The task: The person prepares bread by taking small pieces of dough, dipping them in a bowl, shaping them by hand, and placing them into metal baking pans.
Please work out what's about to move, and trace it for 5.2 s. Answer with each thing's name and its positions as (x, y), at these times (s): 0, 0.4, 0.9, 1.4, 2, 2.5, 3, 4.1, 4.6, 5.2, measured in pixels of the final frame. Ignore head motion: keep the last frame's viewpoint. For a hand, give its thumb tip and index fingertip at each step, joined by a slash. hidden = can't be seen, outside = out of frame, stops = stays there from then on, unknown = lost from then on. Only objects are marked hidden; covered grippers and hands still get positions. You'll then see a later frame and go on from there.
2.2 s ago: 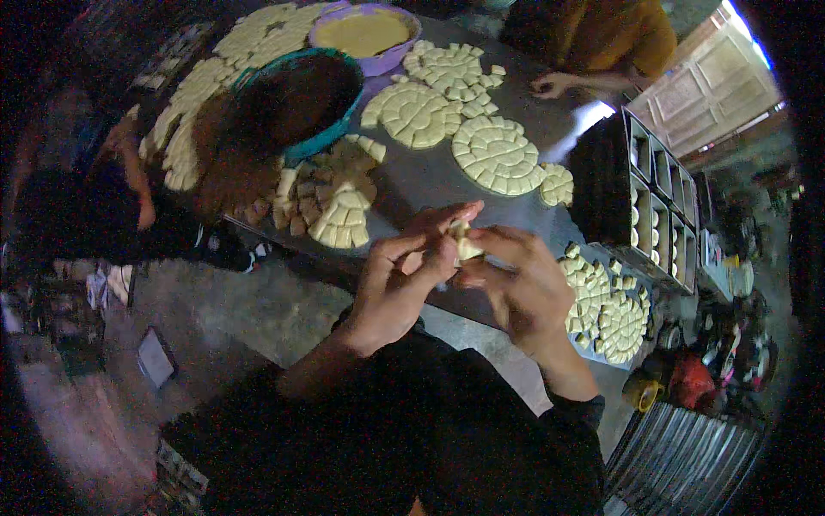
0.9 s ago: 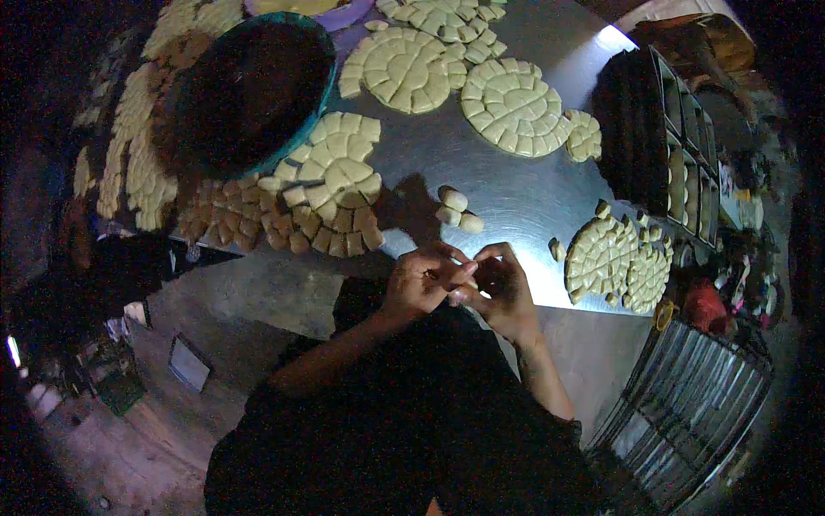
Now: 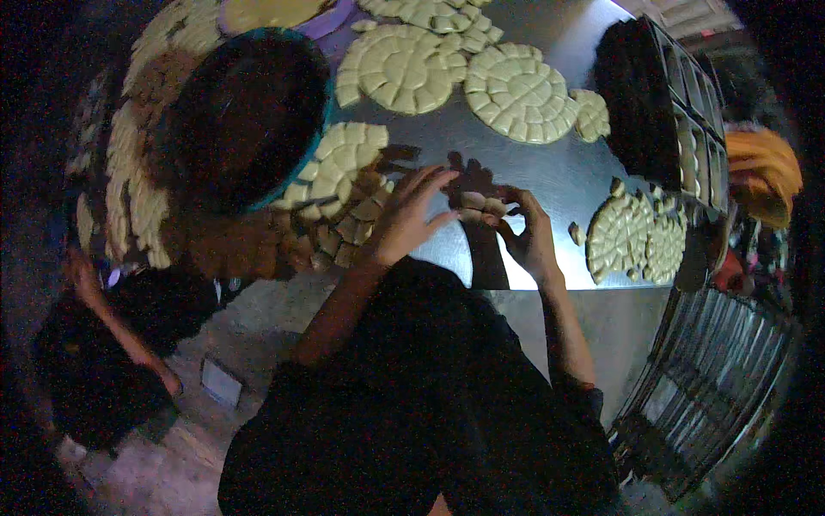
small filled dough ball: hidden hidden (505, 295) (419, 137) (324, 6) (281, 64) (464, 172) (596, 387) (485, 287) (507, 230)
left hand: (444, 212)/(445, 179) (366, 248)/(339, 234) (488, 296)/(476, 277) (482, 384)/(482, 317) (310, 126)/(290, 106) (261, 117)/(279, 96) (455, 209)/(448, 143) (580, 353)/(594, 339) (477, 272)/(482, 264) (372, 206)/(374, 196)
right hand: (490, 223)/(496, 192) (392, 235)/(391, 214) (508, 301)/(507, 282) (451, 302)/(455, 234) (326, 21)/(310, 11) (290, 40)/(288, 17) (486, 217)/(477, 163) (587, 400)/(609, 375) (484, 289)/(498, 260) (514, 237)/(513, 225)

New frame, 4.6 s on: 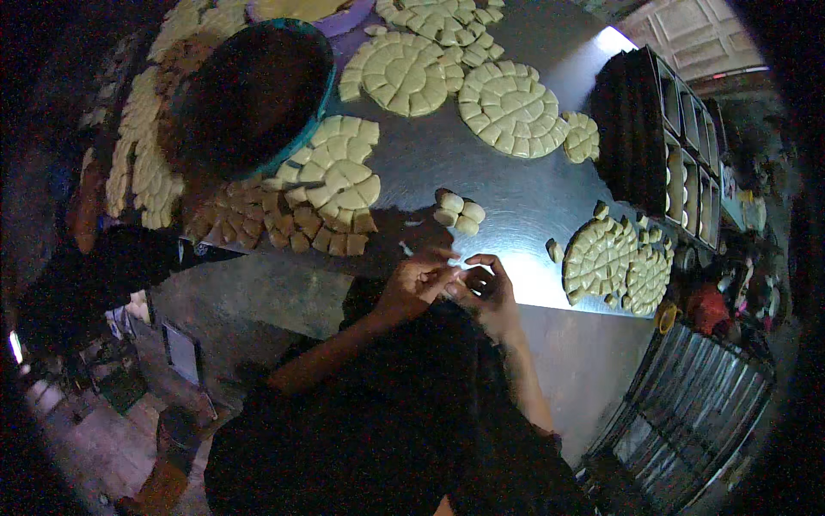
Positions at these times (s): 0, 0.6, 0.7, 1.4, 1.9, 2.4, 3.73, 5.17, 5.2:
small filled dough ball: (454, 286) (483, 236) stops
small filled dough ball: hidden hidden hidden (462, 317) (537, 292) (318, 120) (488, 172) (537, 312) (528, 303)
left hand: (448, 272)/(455, 265) (355, 194)/(360, 187) (343, 202)/(344, 194) (438, 292)/(445, 279) (538, 311)/(546, 283) (362, 135)/(305, 88) (495, 233)/(490, 161) (527, 302)/(539, 295) (515, 295)/(525, 289)
right hand: (453, 288)/(470, 263) (490, 245)/(491, 233) (444, 238)/(442, 227) (475, 318)/(481, 303) (536, 283)/(544, 262) (336, 111)/(337, 60) (513, 220)/(506, 170) (533, 329)/(558, 302) (523, 320)/(548, 292)

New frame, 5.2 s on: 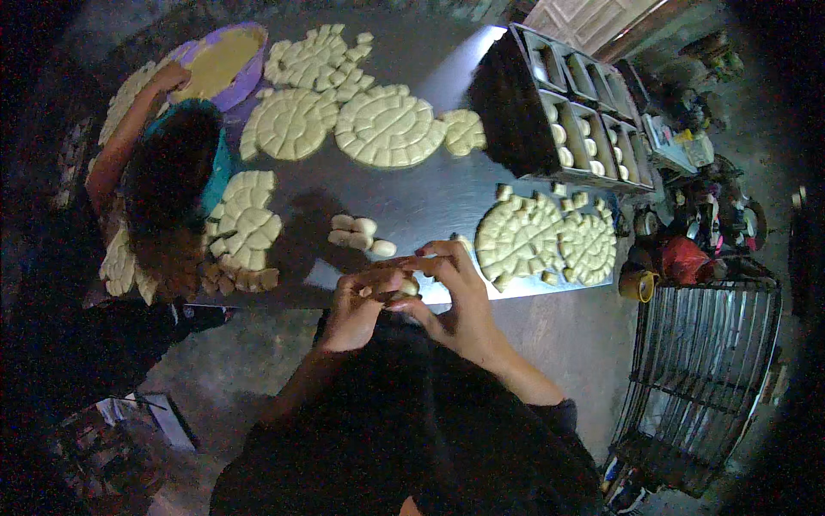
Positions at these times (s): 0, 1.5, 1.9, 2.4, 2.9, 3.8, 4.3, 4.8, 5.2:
bunch of shaped dough balls: (356, 233) (493, 139) (541, 71) (530, 72) (535, 76) (538, 65) (525, 64) (539, 66) (539, 66)
left hand: (395, 282)/(410, 276) (349, 181)/(355, 169) (365, 236)/(359, 234) (367, 268)/(360, 261) (372, 266)/(366, 256) (372, 273)/(367, 266) (365, 283)/(364, 276) (314, 255)/(313, 241) (292, 255)/(291, 241)
right hand: (403, 301)/(416, 266) (518, 118)/(475, 124) (536, 64)/(539, 62) (532, 57)/(525, 49) (531, 77)/(522, 66) (535, 89)/(526, 81) (534, 85)/(533, 82) (554, 64)/(554, 56) (353, 111)/(349, 101)

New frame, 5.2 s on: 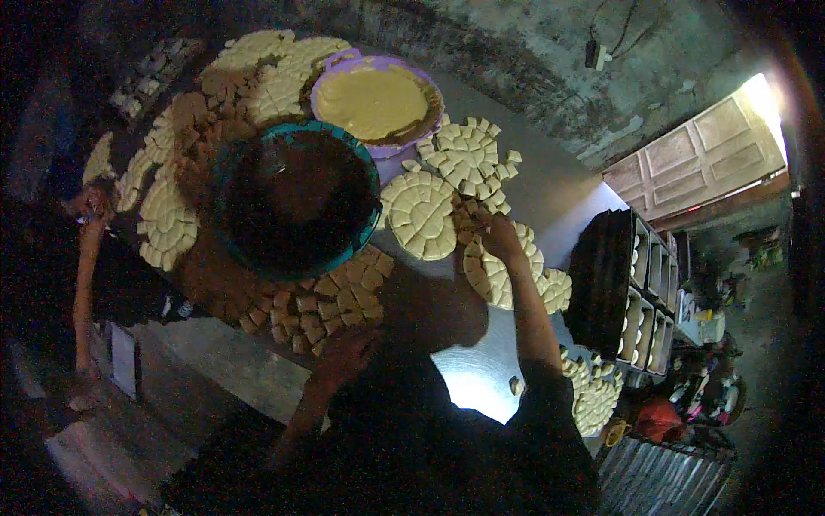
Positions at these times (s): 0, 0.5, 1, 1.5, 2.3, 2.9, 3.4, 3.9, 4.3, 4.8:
small cut dough piece: (481, 232) (454, 279) (519, 402) (472, 345) (432, 349) (402, 351) (411, 349) stops
strip of pale dough: hidden hidden hidden hidden hidden hidden (520, 284) (494, 399) (573, 381) (480, 357)
left hand: (376, 345)/(380, 332) (431, 352)/(429, 332) (489, 402)/(487, 387) (424, 358)/(435, 336) (412, 325)/(416, 305) (394, 363)/(392, 343) (445, 387)/(437, 363) (472, 411)/(471, 396) (450, 393)/(449, 381) (455, 357)/(458, 338)
right hand: (477, 227)/(476, 214) (447, 285)/(457, 273) (513, 411)/(521, 397) (480, 350)/(481, 330) (476, 283)/(466, 266) (404, 185)/(415, 175) (535, 278)/(524, 261) (516, 409)/(521, 393) (570, 388)/(577, 368) (524, 351)/(525, 348)

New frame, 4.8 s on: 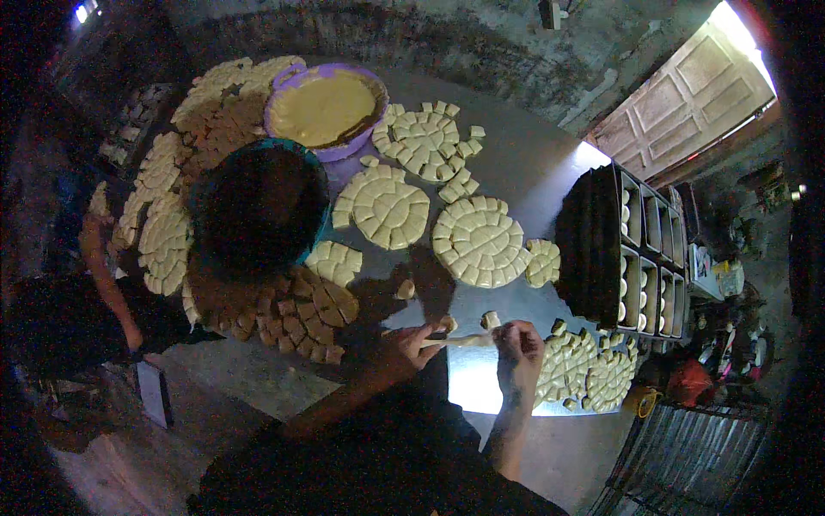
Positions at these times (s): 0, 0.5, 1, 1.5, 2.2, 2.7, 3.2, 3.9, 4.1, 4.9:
strip of pale dough: (462, 341) (420, 331) (449, 223) hidden hidden hidden hidden hidden hidden hidden
pale dough piece: hidden hidden hidden (390, 172) (469, 371) (451, 343) hidden hidden hidden hidden
pale dough piece: hidden hidden hidden hidden hidden (529, 299) (461, 348) (463, 345) hidden hidden
left hand: (440, 343)/(441, 324) (394, 312)/(398, 286) (393, 311)/(395, 288) (320, 378)/(313, 367) (459, 380)/(461, 354) (449, 357)/(452, 338) (438, 367)/(438, 352) (427, 339)/(431, 323) (424, 355)/(428, 342) (412, 351)/(417, 341)
right hand: (504, 330)/(505, 327) (444, 358)/(444, 345) (431, 230)/(428, 209) (395, 158)/(393, 149) (485, 376)/(487, 365) (528, 305)/(531, 300) (478, 351)/(487, 348) (536, 266)/(553, 270) (467, 355)/(474, 347) (535, 261)/(540, 258)

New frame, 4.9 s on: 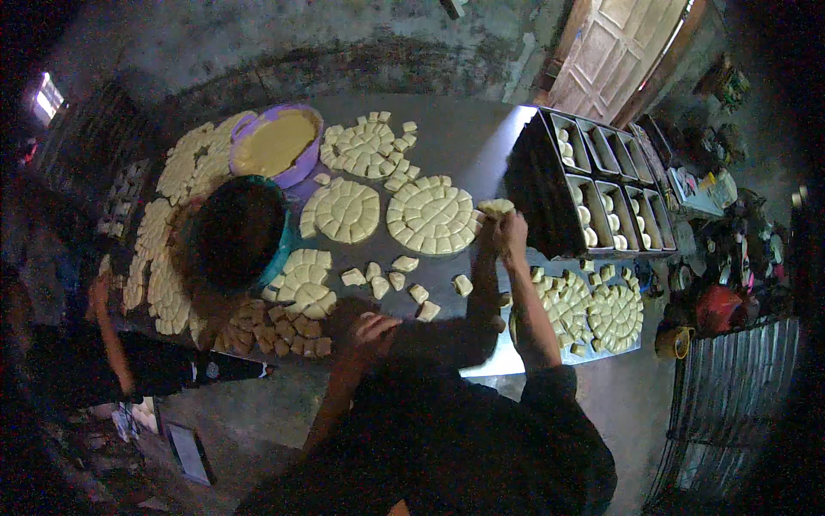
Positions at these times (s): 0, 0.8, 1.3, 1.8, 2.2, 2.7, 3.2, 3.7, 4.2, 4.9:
pale dough chunk: (496, 209) (432, 324) (511, 232) (489, 259) stops
dough piece with dark filling: hidden hidden (419, 310) (412, 311) (484, 306) (493, 319) (271, 318) (231, 235) (200, 296) (386, 355)
left hand: (392, 329)/(394, 319) (434, 337)/(423, 307) (354, 342)/(351, 326) (383, 329)/(379, 314) (438, 309)/(437, 292) (481, 323)/(474, 309) (340, 355)/(321, 322) (262, 319)/(260, 310) (242, 327)/(243, 317) (407, 350)/(391, 316)
right hand: (495, 223)/(500, 219) (440, 333)/(440, 314) (510, 258)/(514, 238) (426, 319)/(433, 310) (484, 311)/(486, 298) (486, 317)/(486, 303) (318, 339)/(307, 292) (233, 228)/(232, 224) (223, 282)/(219, 263) (423, 344)/(410, 337)

